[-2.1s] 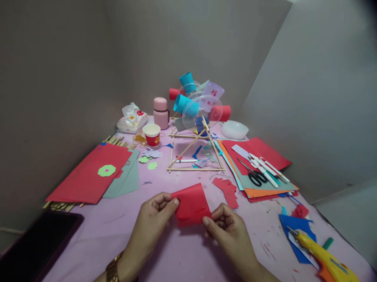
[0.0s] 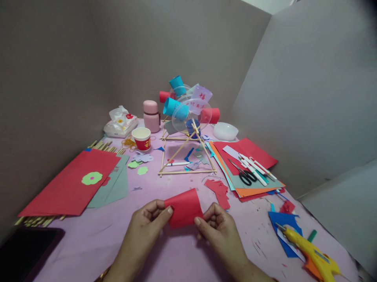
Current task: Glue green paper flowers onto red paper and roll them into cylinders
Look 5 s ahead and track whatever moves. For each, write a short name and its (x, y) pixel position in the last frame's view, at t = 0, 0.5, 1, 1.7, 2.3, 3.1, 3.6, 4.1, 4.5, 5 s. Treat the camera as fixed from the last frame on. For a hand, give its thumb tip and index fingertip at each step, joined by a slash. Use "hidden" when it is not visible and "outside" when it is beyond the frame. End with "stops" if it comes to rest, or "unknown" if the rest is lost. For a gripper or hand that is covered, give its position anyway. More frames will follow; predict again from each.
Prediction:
red paper with green flower: (184, 208) (185, 207) (186, 204) (189, 208) (191, 209) (191, 207) (188, 213) (185, 209) (185, 206) (194, 210)
left hand: (177, 209)/(173, 216) (181, 213)/(180, 209) (182, 216)/(179, 202) (177, 207)/(181, 203) (184, 218)/(185, 207) (181, 211)/(184, 216) (187, 221)/(190, 211) (175, 214)/(175, 207) (182, 210)/(186, 199) (183, 221)/(183, 226)
right hand: (195, 217)/(205, 224) (196, 214)/(206, 223) (197, 215)/(206, 215) (202, 210)/(201, 219) (199, 216)/(199, 219) (202, 212)/(201, 218) (196, 220)/(195, 224) (223, 223)/(214, 207) (203, 221)/(204, 208) (204, 215)/(202, 223)

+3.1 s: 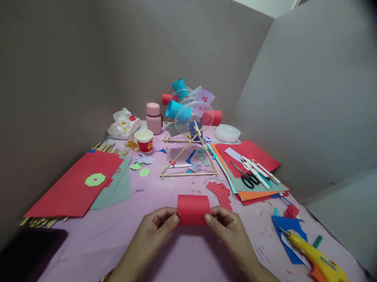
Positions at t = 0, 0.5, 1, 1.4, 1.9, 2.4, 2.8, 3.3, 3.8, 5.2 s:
red paper with green flower: (193, 210) (191, 216) (187, 212) (187, 209) (196, 213) (195, 215) (195, 216) (196, 217) (192, 218) (192, 217)
left hand: (183, 214)/(186, 219) (190, 224)/(193, 214) (177, 216)/(177, 210) (185, 213)/(189, 202) (185, 224)/(186, 229) (184, 224)/(184, 233) (185, 223)/(186, 231) (188, 226)/(190, 227) (193, 230)/(196, 222) (190, 226)/(195, 223)
right hand: (205, 215)/(204, 221) (199, 223)/(197, 227) (226, 227)/(216, 210) (206, 225)/(207, 211) (206, 218)/(204, 226) (202, 224)/(197, 228) (200, 227)/(198, 228) (202, 222)/(198, 227) (197, 230)/(193, 231) (200, 228)/(201, 235)

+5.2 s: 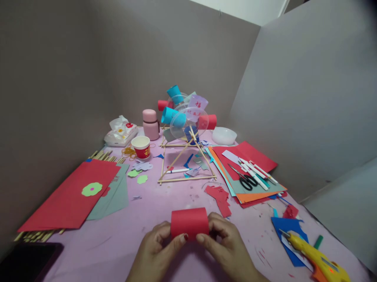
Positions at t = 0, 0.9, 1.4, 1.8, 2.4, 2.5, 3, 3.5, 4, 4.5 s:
red paper with green flower: (190, 223) (192, 220) (188, 219) (188, 214) (184, 221) (184, 223) (181, 221) (181, 228) (184, 221) (185, 222)
left hand: (187, 233)/(193, 229) (177, 225)/(184, 225) (178, 218)/(184, 221) (176, 227)/(182, 225) (181, 245)/(166, 205) (179, 242)/(163, 203) (178, 233)/(162, 201) (181, 241)/(170, 207) (178, 239)/(162, 200) (168, 221)/(172, 233)
right hand: (197, 234)/(199, 242) (199, 226)/(204, 235) (206, 224)/(201, 233) (206, 225)/(201, 232) (199, 230)/(194, 230) (200, 230)/(193, 232) (207, 227)/(202, 212) (197, 251)/(194, 208) (197, 230)/(199, 238) (192, 240)/(189, 238)

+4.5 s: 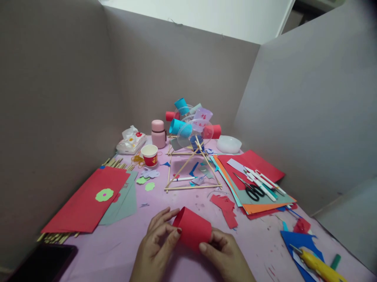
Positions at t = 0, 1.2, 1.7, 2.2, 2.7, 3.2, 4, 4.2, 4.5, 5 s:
red paper with green flower: (193, 230) (186, 226) (162, 219) (161, 214) (158, 215) (151, 219) (149, 214) (153, 181) (156, 176) (154, 175)
left hand: (177, 228)/(180, 240) (187, 237)/(170, 204) (158, 207)/(162, 201) (169, 217)/(150, 189) (162, 213)/(143, 188) (155, 224)/(153, 187) (139, 198)/(156, 195) (125, 198)/(129, 192) (124, 199)/(127, 196) (126, 199)/(128, 196)
right hand: (199, 248)/(197, 246) (196, 253)/(195, 219) (198, 251)/(195, 225) (200, 248)/(193, 232) (200, 244)/(195, 234) (169, 218)/(156, 205) (159, 195)/(164, 207) (163, 174)/(166, 183) (158, 174)/(162, 172) (158, 174)/(161, 172)

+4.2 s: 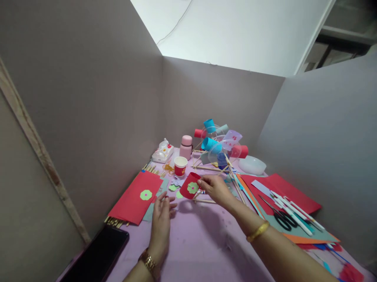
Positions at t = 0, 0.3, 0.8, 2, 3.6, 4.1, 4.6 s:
red paper with green flower: (190, 186) (188, 183) (187, 182) (199, 198) (188, 181) stops
left hand: (169, 196)/(168, 192) (167, 198)/(167, 196) (169, 198)/(168, 196) (181, 196)/(185, 191) (134, 193)/(137, 188) (149, 199)/(140, 187) (139, 187)/(136, 184)
right hand: (198, 182)/(200, 190) (190, 181)/(193, 180) (190, 181)/(192, 180) (207, 194)/(207, 201) (198, 196)/(196, 193) unknown

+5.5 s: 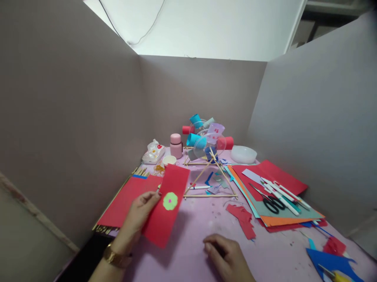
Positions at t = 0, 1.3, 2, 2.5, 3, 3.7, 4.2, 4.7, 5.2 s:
red paper with green flower: (167, 204) (222, 240) (223, 246) (234, 245) (224, 238) (227, 237) (227, 237) (228, 239) (226, 235)
left hand: (162, 194)/(161, 200) (216, 248)/(223, 237) (217, 234)/(215, 225) (226, 267)/(239, 255) (224, 240)/(224, 234) (217, 235)/(223, 238) (217, 237)/(220, 239) (215, 235)/(220, 247) (215, 236)/(217, 249)
right hand: (206, 243)/(202, 248) (245, 240)/(238, 218) (234, 244)/(224, 259) (237, 244)/(229, 241) (237, 244)/(236, 245) (235, 243)/(240, 251) (238, 240)/(241, 254) (238, 241)/(239, 253) (238, 240)/(237, 252)

